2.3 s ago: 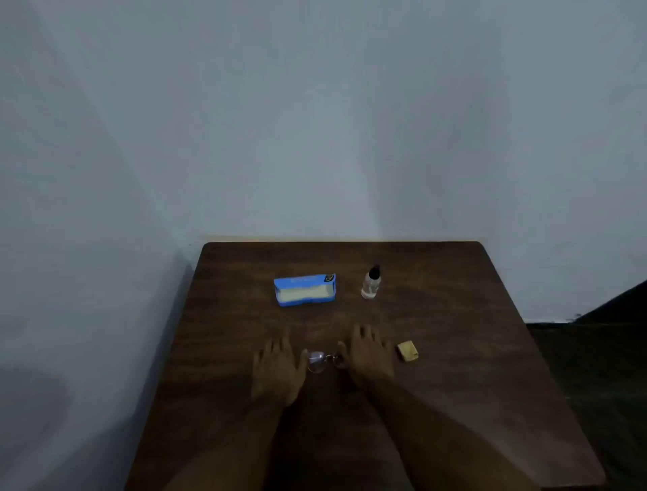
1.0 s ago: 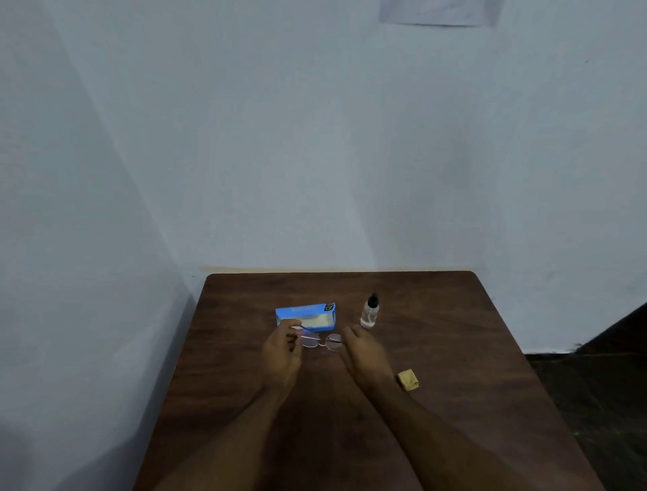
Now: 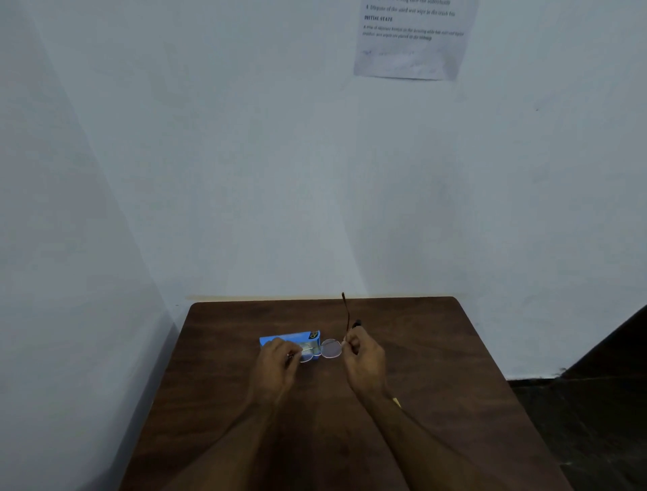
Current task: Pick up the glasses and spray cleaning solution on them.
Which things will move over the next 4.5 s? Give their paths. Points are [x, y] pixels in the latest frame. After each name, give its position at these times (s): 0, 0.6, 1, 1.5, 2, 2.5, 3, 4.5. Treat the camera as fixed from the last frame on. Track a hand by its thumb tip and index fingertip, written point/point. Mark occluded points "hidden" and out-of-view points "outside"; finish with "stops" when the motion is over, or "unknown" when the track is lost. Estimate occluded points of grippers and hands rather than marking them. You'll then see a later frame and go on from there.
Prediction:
round wire-frame glasses: [318, 350] [321, 339] [319, 333] [318, 337] [315, 333] [324, 346] [331, 329] [305, 319]
clear spray bottle with black nozzle: [357, 325] [357, 325] [357, 325] [357, 325] [357, 325] [357, 325] [365, 320] [340, 327]
left hand: [297, 356]/[298, 354] [293, 332]/[291, 330] [292, 326]/[289, 323] [285, 327]/[291, 323] [283, 331]/[289, 327] [293, 345]/[296, 344] [301, 334]/[302, 331] [273, 326]/[273, 320]
right hand: [347, 347]/[345, 348] [354, 344]/[352, 343] [352, 339]/[350, 337] [351, 331]/[345, 330] [353, 332]/[346, 331] [364, 348]/[358, 339] [353, 341]/[359, 324] [331, 344]/[325, 302]

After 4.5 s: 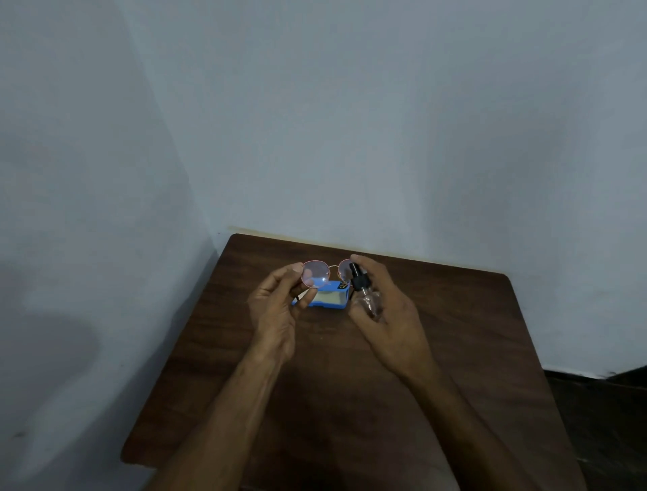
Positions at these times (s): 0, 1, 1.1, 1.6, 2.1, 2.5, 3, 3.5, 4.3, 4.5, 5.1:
round wire-frame glasses: [334, 271] [308, 287] [308, 286] [311, 282] [309, 280] [300, 280] [305, 284] [306, 288] [328, 308] [332, 307] [338, 306]
clear spray bottle with black nozzle: [366, 293] [316, 307] [313, 308] [314, 315] [306, 318] [340, 310] [333, 314] [344, 326] [382, 351] [384, 343] [386, 345]
left hand: [300, 272]/[301, 265] [283, 287]/[280, 280] [281, 287]/[281, 280] [279, 281]/[279, 275] [277, 278]/[278, 272] [267, 278]/[270, 271] [272, 281]/[272, 274] [273, 285]/[275, 277] [298, 306]/[300, 301] [304, 306]/[305, 302] [309, 307]/[310, 301]
right hand: [356, 302]/[358, 257] [297, 313]/[309, 272] [292, 312]/[305, 273] [303, 325]/[308, 284] [296, 325]/[300, 281] [329, 320]/[337, 278] [321, 326]/[327, 283] [331, 335]/[346, 289] [373, 349]/[386, 335] [376, 342]/[386, 330] [411, 369]/[412, 361]

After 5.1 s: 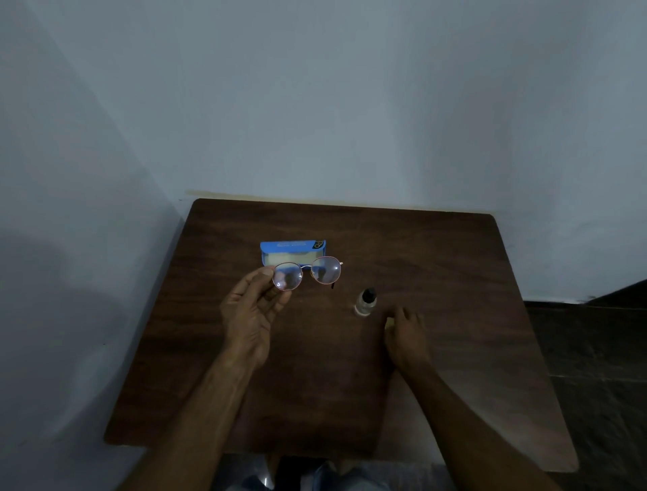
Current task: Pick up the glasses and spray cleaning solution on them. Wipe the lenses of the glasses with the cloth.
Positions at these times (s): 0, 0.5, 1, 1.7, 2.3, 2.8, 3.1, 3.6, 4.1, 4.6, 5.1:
round wire-frame glasses: [306, 270] [314, 261] [302, 263] [268, 254] [265, 235] [230, 228] [227, 220] [250, 212] [269, 207] [287, 203] [305, 202]
small yellow cloth: [392, 325] [388, 323] [304, 251] [266, 262] [238, 264] [222, 227] [226, 227] [220, 242] [226, 233] [293, 205] [338, 197]
left hand: [273, 276]/[275, 268] [279, 266]/[282, 262] [281, 259]/[283, 254] [243, 259]/[249, 253] [223, 243]/[226, 236] [215, 226]/[221, 221] [204, 223]/[208, 219] [205, 224]/[208, 219] [226, 220]/[228, 215] [240, 203]/[244, 200] [251, 204]/[254, 200]
right hand: [393, 323]/[394, 314] [388, 324]/[391, 321] [316, 258]/[310, 245] [272, 273]/[276, 262] [249, 271]/[241, 265] [231, 222]/[232, 219] [238, 219]/[237, 217] [232, 238]/[224, 241] [241, 225]/[235, 223] [313, 199]/[306, 199] [345, 189]/[346, 187]

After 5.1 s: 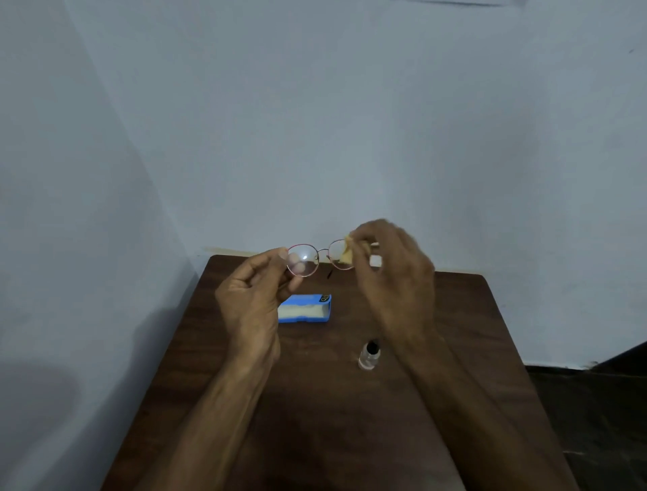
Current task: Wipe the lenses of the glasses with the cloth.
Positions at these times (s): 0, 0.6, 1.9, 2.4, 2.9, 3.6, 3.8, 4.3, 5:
round wire-frame glasses: [323, 255] [343, 254] [333, 258] [297, 251] [235, 241] [213, 238] [208, 236] [210, 239] [236, 240]
small yellow cloth: [351, 251] [347, 265] [339, 264] [318, 236] [257, 234] [235, 224] [237, 243] [225, 246] [263, 232]
left hand: [281, 256]/[284, 252] [304, 258]/[311, 258] [295, 268]/[296, 261] [258, 265]/[260, 257] [193, 255]/[197, 247] [169, 249]/[176, 242] [167, 249]/[171, 242] [168, 249]/[177, 242] [197, 248]/[198, 241]
right hand: [356, 245]/[357, 244] [363, 259]/[359, 256] [359, 268]/[347, 256] [334, 237]/[325, 231] [272, 230]/[262, 227] [250, 225]/[239, 218] [254, 244]/[241, 238] [241, 249]/[228, 245] [275, 232]/[267, 228]

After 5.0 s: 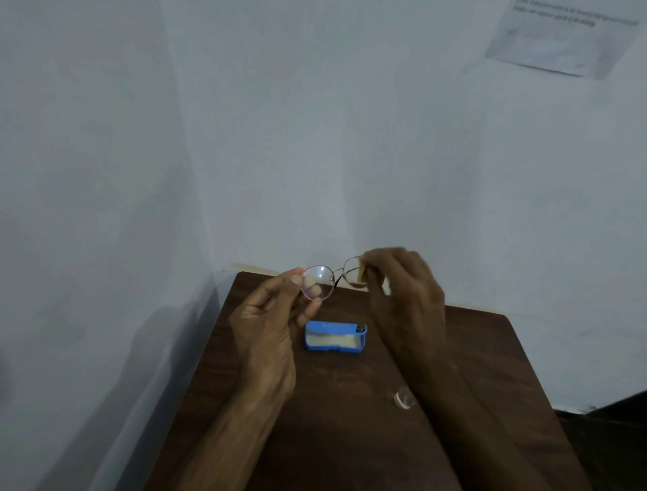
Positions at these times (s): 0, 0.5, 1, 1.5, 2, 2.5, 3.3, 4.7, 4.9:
round wire-frame glasses: [339, 275] [334, 276] [334, 275] [342, 268] [342, 271] [338, 272] [362, 282] [344, 280] [344, 282]
small yellow cloth: [363, 269] [340, 277] [336, 263] [324, 286] [321, 277] [332, 280] [370, 276] [368, 271] [377, 266]
left hand: [297, 281]/[299, 273] [296, 280]/[298, 271] [303, 278]/[305, 268] [302, 278]/[304, 270] [302, 280]/[304, 271] [299, 281]/[301, 274] [324, 286]/[321, 275] [305, 286]/[302, 277] [305, 286]/[306, 279]
right hand: [375, 271]/[368, 265] [354, 278]/[348, 272] [337, 267]/[345, 228] [324, 292]/[331, 244] [325, 283]/[325, 241] [335, 290]/[336, 255] [376, 276]/[379, 250] [371, 274]/[374, 248] [379, 271]/[382, 243]

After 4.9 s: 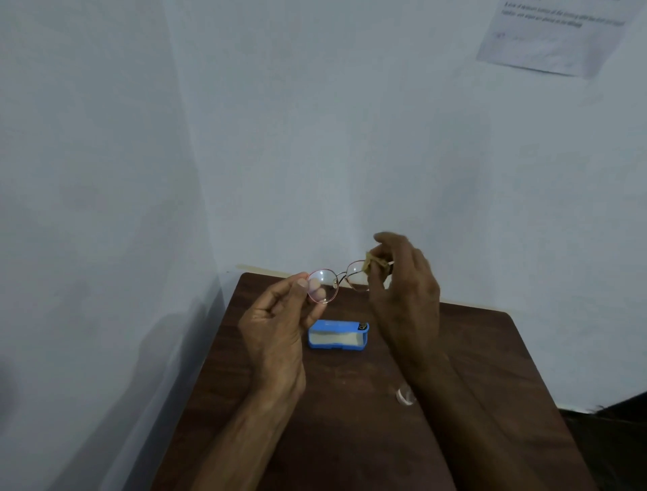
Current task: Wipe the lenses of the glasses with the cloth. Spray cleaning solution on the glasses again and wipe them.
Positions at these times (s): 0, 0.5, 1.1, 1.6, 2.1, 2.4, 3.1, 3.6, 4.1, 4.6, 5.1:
round wire-frame glasses: [342, 278] [344, 273] [353, 284] [361, 288] [365, 292] [352, 299] [354, 327] [356, 335] [353, 329] [369, 336] [369, 344]
clear spray bottle with black nozzle: [405, 395] [405, 395] [405, 395] [405, 395] [405, 395] [405, 395] [405, 395] [405, 395] [411, 385] [425, 423] [390, 415]
small yellow cloth: [373, 263] [368, 266] [401, 287] [410, 307] [409, 314] [405, 344] [380, 432] [383, 442] stops
left hand: [304, 282]/[305, 276] [305, 286]/[303, 274] [314, 288]/[314, 278] [319, 292]/[303, 257] [325, 296]/[328, 289] [319, 307]/[318, 296] [324, 332]/[323, 323] [327, 340]/[324, 331] [321, 335]/[320, 323] [338, 339]/[334, 326] [343, 349]/[336, 331]
right hand: [375, 268]/[378, 241] [371, 272]/[376, 247] [401, 277]/[398, 276] [403, 268]/[398, 279] [411, 275]/[404, 280] [397, 317]/[395, 326] [382, 430]/[381, 429] [410, 405]/[438, 395] [403, 374]/[411, 357] [396, 371]/[380, 331] [376, 365]/[364, 330]

